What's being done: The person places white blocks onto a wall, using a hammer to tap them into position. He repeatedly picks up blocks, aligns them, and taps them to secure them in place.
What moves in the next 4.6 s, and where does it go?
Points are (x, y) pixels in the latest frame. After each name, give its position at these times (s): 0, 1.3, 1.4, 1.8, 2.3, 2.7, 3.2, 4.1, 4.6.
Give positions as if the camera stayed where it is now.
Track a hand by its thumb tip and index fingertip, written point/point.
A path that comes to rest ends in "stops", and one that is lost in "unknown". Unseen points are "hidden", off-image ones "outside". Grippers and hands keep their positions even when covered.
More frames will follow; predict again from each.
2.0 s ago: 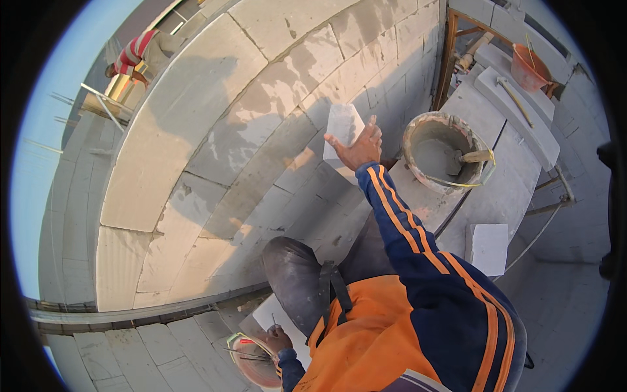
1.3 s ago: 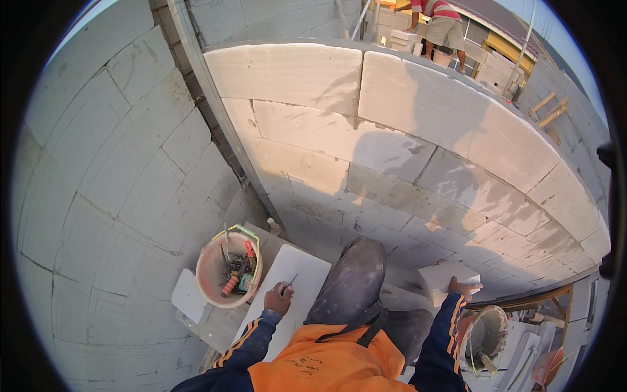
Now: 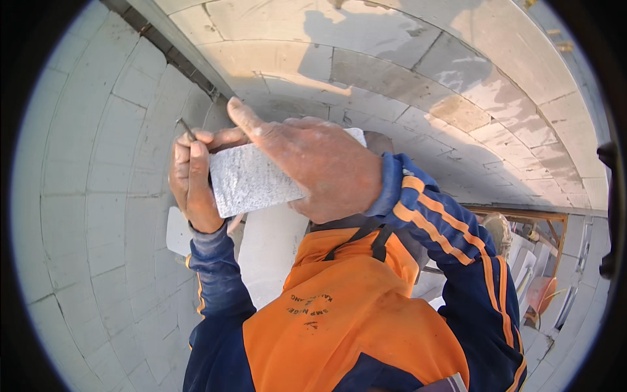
white cut block: (269, 176) hidden hidden (295, 202) (272, 200) (264, 201) (273, 208) (280, 209) (284, 203)
steel nail: (187, 129) hidden hidden (242, 166) (191, 168) (172, 178) (170, 226) (224, 213) hidden
claw hammer with yellow handle: (521, 284) (521, 284) (521, 284) (521, 284) hidden hidden hidden (298, 159) (277, 65)
left hand: (196, 148)/(209, 144) (287, 144)/(276, 132) (304, 142)/(293, 131) (239, 179)/(235, 173) (202, 180)/(189, 183) (187, 186)/(181, 185) (183, 226)/(185, 217) (232, 222)/(227, 219) (240, 220)/(230, 218)
right hand: (291, 191)/(246, 111) (511, 279)/(516, 285) (507, 293)/(509, 299) (485, 277)/(487, 283) (426, 215)/(429, 215) (432, 216)/(434, 217) (478, 215)/(477, 217) (373, 219)/(357, 165) (333, 257)/(297, 153)

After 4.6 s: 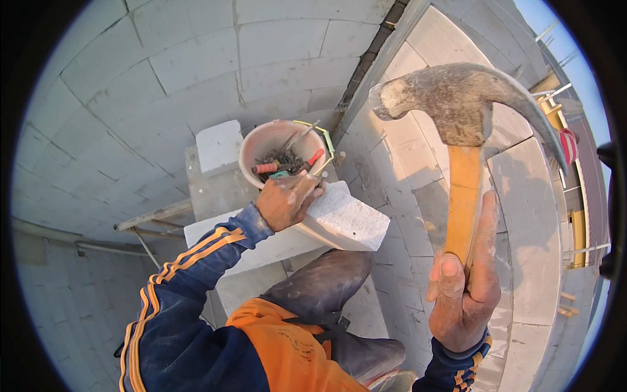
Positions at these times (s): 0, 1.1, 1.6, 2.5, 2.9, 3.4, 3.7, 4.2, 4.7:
white cut block: (343, 220) (340, 215) (338, 218) (339, 218) (336, 191) (349, 201) (360, 213) (356, 212) (362, 204)
steel nail: hidden (327, 192) (329, 196) (317, 198) (329, 125) (348, 147) (363, 185) (353, 183) (370, 168)
claw hammer with yellow handle: (464, 167) (515, 206) (385, 223) (426, 268) (373, 290) (440, 229) (439, 213) (432, 222) (423, 242)
left hand: (315, 193)/(314, 184) (312, 235)/(306, 175) (312, 237)/(306, 178) (310, 233)/(308, 186) (330, 191)/(306, 172) (334, 214)/(318, 177) (333, 230)/(328, 188) (334, 232)/(327, 188) (344, 222)/(332, 180)
right hand: (443, 260)/(465, 208) (429, 251)/(442, 232) (388, 258)/(402, 248) (411, 294)/(410, 298) (375, 316)/(380, 310) (429, 286)/(447, 254) (453, 254)/(468, 223) (431, 260)/(448, 225) (408, 284)/(419, 264)

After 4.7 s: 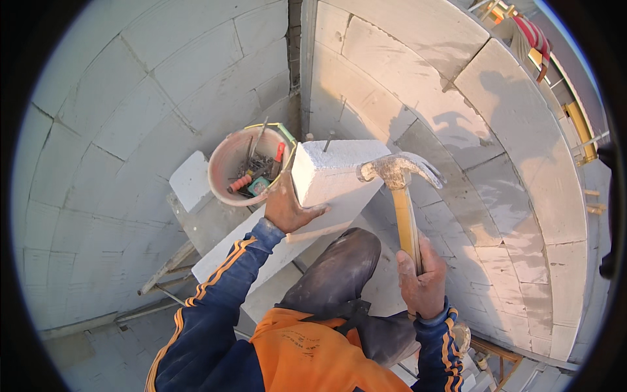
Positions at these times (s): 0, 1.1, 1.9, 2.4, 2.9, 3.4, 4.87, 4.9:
white cut block: (335, 182) (345, 178) (365, 185) (478, 327) (548, 341) hidden hidden hidden
steel nail: (327, 143) hidden (380, 129) (468, 153) (570, 205) hidden hidden hidden
claw hammer with yellow handle: (402, 204) (265, 245) (281, 247) (281, 247) (281, 247) hidden hidden hidden
left hand: (324, 207)/(295, 171) (350, 185)/(309, 156) (368, 202)/(334, 166) (492, 327)/(437, 331) (493, 280)/(471, 317) (485, 9)/(519, 68) outside outside
right hand: (401, 255)/(409, 227) (281, 248)/(281, 246) (397, 303)/(404, 288) (451, 372)/(506, 330) unknown

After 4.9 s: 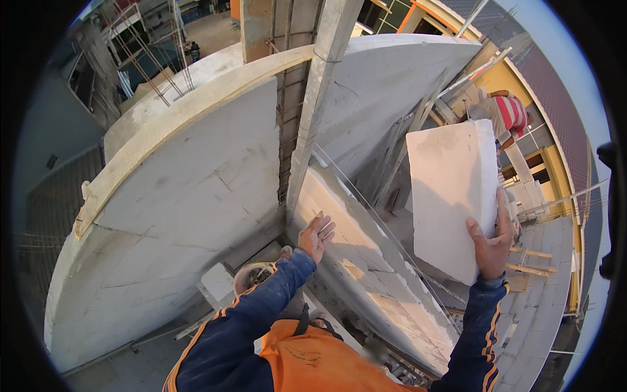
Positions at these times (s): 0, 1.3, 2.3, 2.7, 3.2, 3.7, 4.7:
white cut block: (452, 198) (349, 181) (344, 169) (343, 170) (342, 171) (338, 170) (335, 170)
left hand: (318, 217)/(322, 216) (331, 186)/(330, 191) (328, 179)/(325, 186) (326, 181)/(328, 188) (327, 186)/(327, 188) (326, 182)/(328, 187) (316, 181)/(324, 188)
right hand: (470, 223)/(499, 193) (349, 174)/(354, 147) (337, 167)/(346, 142) (336, 167)/(344, 142) (334, 167)/(343, 141) (341, 161)/(342, 142) (338, 165)/(337, 145)

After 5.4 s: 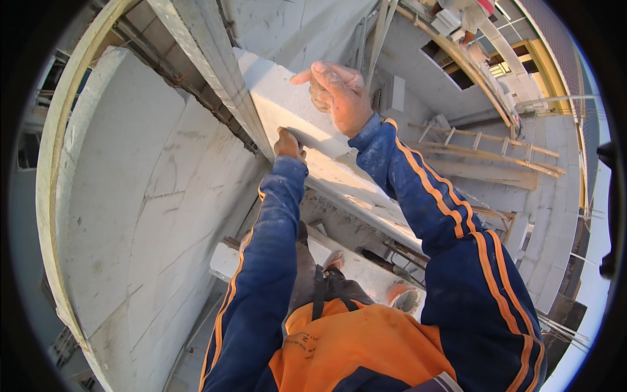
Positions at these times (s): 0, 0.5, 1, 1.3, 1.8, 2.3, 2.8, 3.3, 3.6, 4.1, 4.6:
mortar bucket with yellow handle: (404, 299) (404, 299) (404, 299) (404, 299) (404, 299) (404, 299) (404, 299) (395, 299) (376, 291) stops
trowel with wooden handle: hidden hidden (403, 312) (403, 312) (403, 312) (403, 312) (403, 312) (396, 309) (372, 303) (362, 293) (385, 308)
left hand: (279, 127)/(292, 133) (279, 130)/(280, 132) (296, 138)/(284, 92) (296, 132)/(278, 89) (278, 118)/(263, 79) (242, 98)/(236, 65) (251, 246)/(235, 221) (279, 244)/(262, 223) (271, 243)/(254, 223) (244, 248)/(227, 226) (284, 191)/(283, 161)
right hand: (319, 66)/(298, 81) (321, 148)/(308, 144) (365, 291)/(367, 283) (361, 306)/(362, 300) (356, 316)/(356, 312) (368, 311)/(367, 310) (391, 319)/(381, 321) (395, 303)/(389, 299) (369, 289)/(371, 288) (351, 294)/(349, 296) (371, 323)/(371, 319)

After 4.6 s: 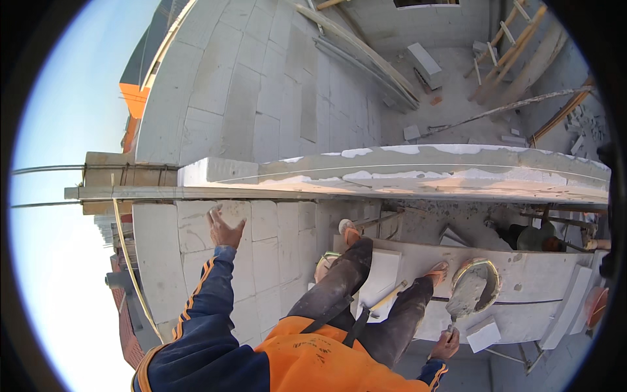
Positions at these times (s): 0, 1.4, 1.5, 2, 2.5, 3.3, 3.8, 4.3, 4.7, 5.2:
trowel with wooden handle: (460, 308) (258, 204) (259, 205) (245, 214) (233, 205) (238, 195) (249, 222) (224, 231) (411, 276) (477, 305)
left hand: (242, 222)/(220, 206) (223, 184)/(205, 162) (223, 184)/(204, 162) (224, 184)/(205, 162) (223, 184)/(205, 162) (222, 184)/(204, 163) (223, 184)/(206, 163) (222, 183)/(205, 162) (218, 178)/(201, 163) (215, 180)/(195, 161)
right hand: (445, 332)/(449, 327) (264, 238)/(271, 223) (262, 238)/(271, 223) (246, 240)/(252, 230) (262, 209)/(248, 209) (258, 207)/(245, 221) (269, 229)/(257, 245) (240, 240)/(237, 256) (410, 286)/(409, 293) (477, 318)/(480, 322)

